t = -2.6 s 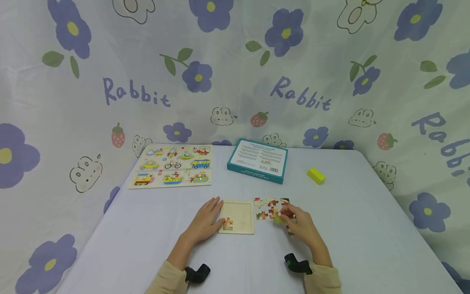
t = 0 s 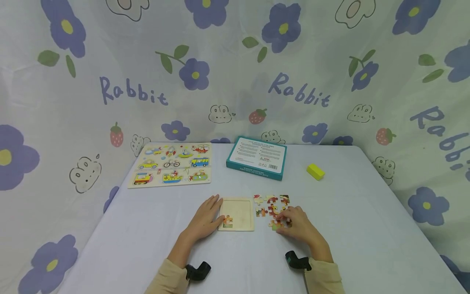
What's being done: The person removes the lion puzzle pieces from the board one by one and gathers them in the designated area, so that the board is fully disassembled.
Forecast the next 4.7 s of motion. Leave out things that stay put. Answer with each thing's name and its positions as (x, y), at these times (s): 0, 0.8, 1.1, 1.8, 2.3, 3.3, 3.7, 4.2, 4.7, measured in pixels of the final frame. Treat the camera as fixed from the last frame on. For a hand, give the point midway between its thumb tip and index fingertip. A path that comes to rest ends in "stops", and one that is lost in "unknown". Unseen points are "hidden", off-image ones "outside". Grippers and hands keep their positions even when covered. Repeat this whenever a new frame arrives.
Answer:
right hand: (273, 229) (260, 227) (254, 228) (239, 230) (229, 226) (225, 226) stops

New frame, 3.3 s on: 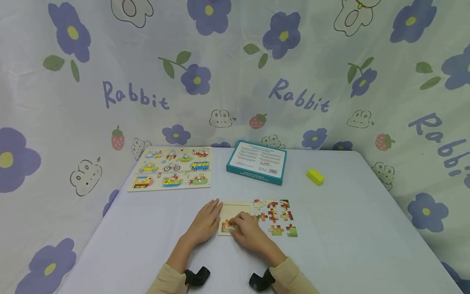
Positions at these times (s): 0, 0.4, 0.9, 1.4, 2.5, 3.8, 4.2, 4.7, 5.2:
orange and green jigsaw corner piece: (228, 226) (228, 225) (227, 225) (228, 225) (237, 221) (253, 227) (259, 228) (261, 231) (262, 231)
right hand: (225, 230) (224, 229) (224, 227) (225, 227) (235, 221) (252, 228) (257, 229) (260, 232) (260, 232)

